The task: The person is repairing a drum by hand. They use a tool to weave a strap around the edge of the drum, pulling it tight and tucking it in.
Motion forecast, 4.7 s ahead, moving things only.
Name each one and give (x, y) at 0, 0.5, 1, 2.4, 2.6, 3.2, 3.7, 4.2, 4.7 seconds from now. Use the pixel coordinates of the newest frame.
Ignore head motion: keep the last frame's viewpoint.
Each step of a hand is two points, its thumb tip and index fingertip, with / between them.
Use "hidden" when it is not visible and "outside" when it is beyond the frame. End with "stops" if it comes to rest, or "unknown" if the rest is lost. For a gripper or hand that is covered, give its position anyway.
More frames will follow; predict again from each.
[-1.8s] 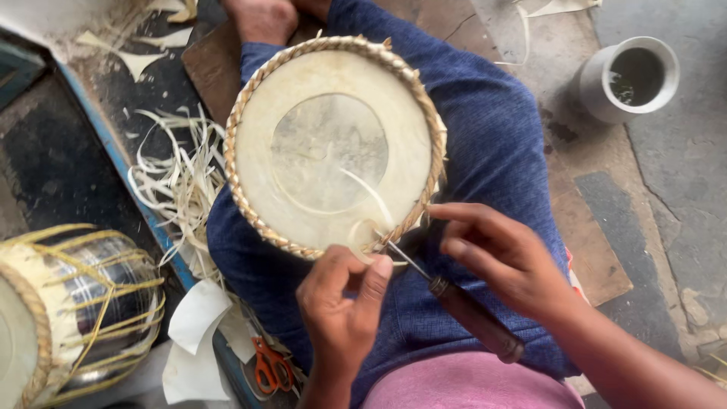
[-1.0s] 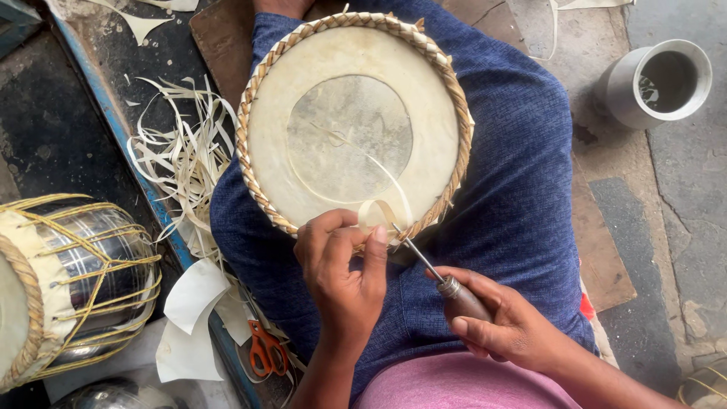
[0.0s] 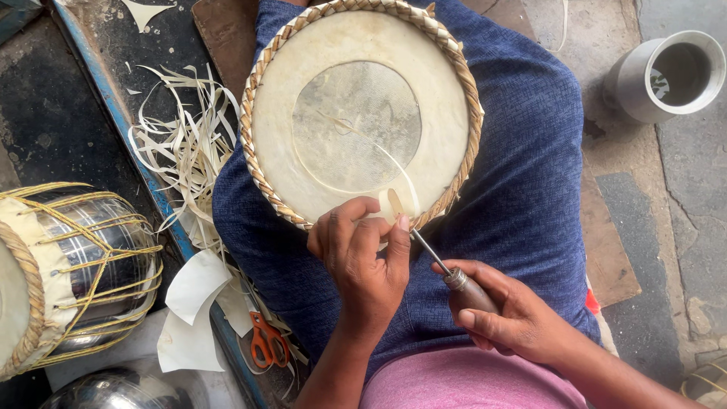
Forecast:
awl with wooden handle: (458, 281) (565, 338) (503, 338) (515, 303) (531, 310) (562, 324) (511, 191) (436, 192) (395, 238)
pale rawhide strap: (390, 204) (405, 212) (402, 211) (421, 256) (431, 254) (439, 270) stops
drum with braided rim: (360, 119) (359, 123) (358, 123) (376, 138) (376, 136) (373, 124) (376, 130) (382, 129) (370, 140)
left hand: (407, 220)/(392, 230) (420, 228)/(399, 232) (412, 229)/(402, 225) (417, 247)/(398, 230) (417, 249)/(395, 234) (420, 248)/(404, 238) (415, 245)/(412, 236) stops
right hand: (458, 317)/(436, 259) (570, 372)/(544, 321) (495, 346)/(486, 327) (448, 278)/(450, 299) (443, 282)/(450, 303) (601, 356)/(576, 317) (621, 161)/(583, 151) (470, 198)/(479, 194) (433, 273)/(429, 271)

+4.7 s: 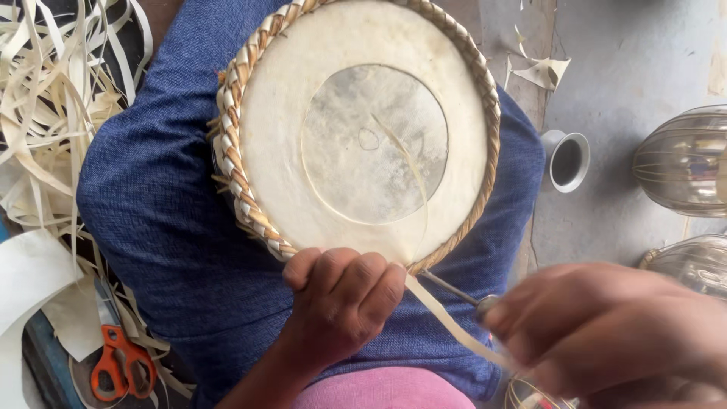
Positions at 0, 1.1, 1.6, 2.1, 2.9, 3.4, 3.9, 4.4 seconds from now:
awl with wooden handle: (488, 308) (498, 310) (520, 307) (500, 306) (467, 318) (445, 321) (418, 302) (491, 352)
pale rawhide strap: (413, 170) (413, 170) (413, 170) (413, 170) (413, 170) (413, 170) (413, 170) (446, 285)
drum with braided rim: (361, 136) (348, 106) (351, 102) (352, 103) (354, 109) (365, 106) (381, 107) (411, 118)
left hand: (398, 272)/(403, 269) (396, 257)/(403, 247) (401, 253)/(401, 249) (401, 255)/(400, 250) (407, 267)/(415, 268) (402, 275)/(423, 273) (400, 277)/(412, 264) (441, 266)/(459, 250)
right hand: (624, 392)/(589, 377) (514, 365)/(502, 309) (529, 356)/(497, 292) (505, 340)/(491, 289) (479, 344)/(465, 298) (440, 348)/(427, 303) (409, 314)/(378, 276) (442, 279)/(419, 286)

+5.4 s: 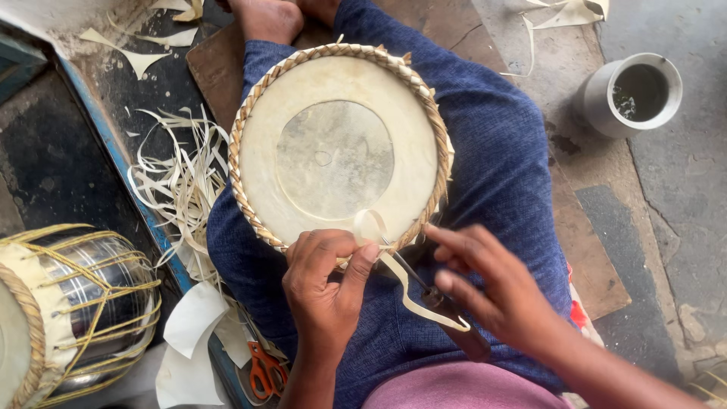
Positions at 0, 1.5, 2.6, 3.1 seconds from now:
awl with wooden handle: (445, 312) (490, 305) (473, 316) (473, 316)
pale rawhide strap: (369, 223) (393, 232) (406, 262) (390, 247)
left hand: (379, 247)/(366, 251) (397, 253)/(388, 254) (392, 251)/(379, 243) (395, 264)/(379, 239)
right hand: (436, 285)/(427, 229) (511, 344)/(497, 314) (444, 275)/(446, 289) (441, 264)/(436, 280)

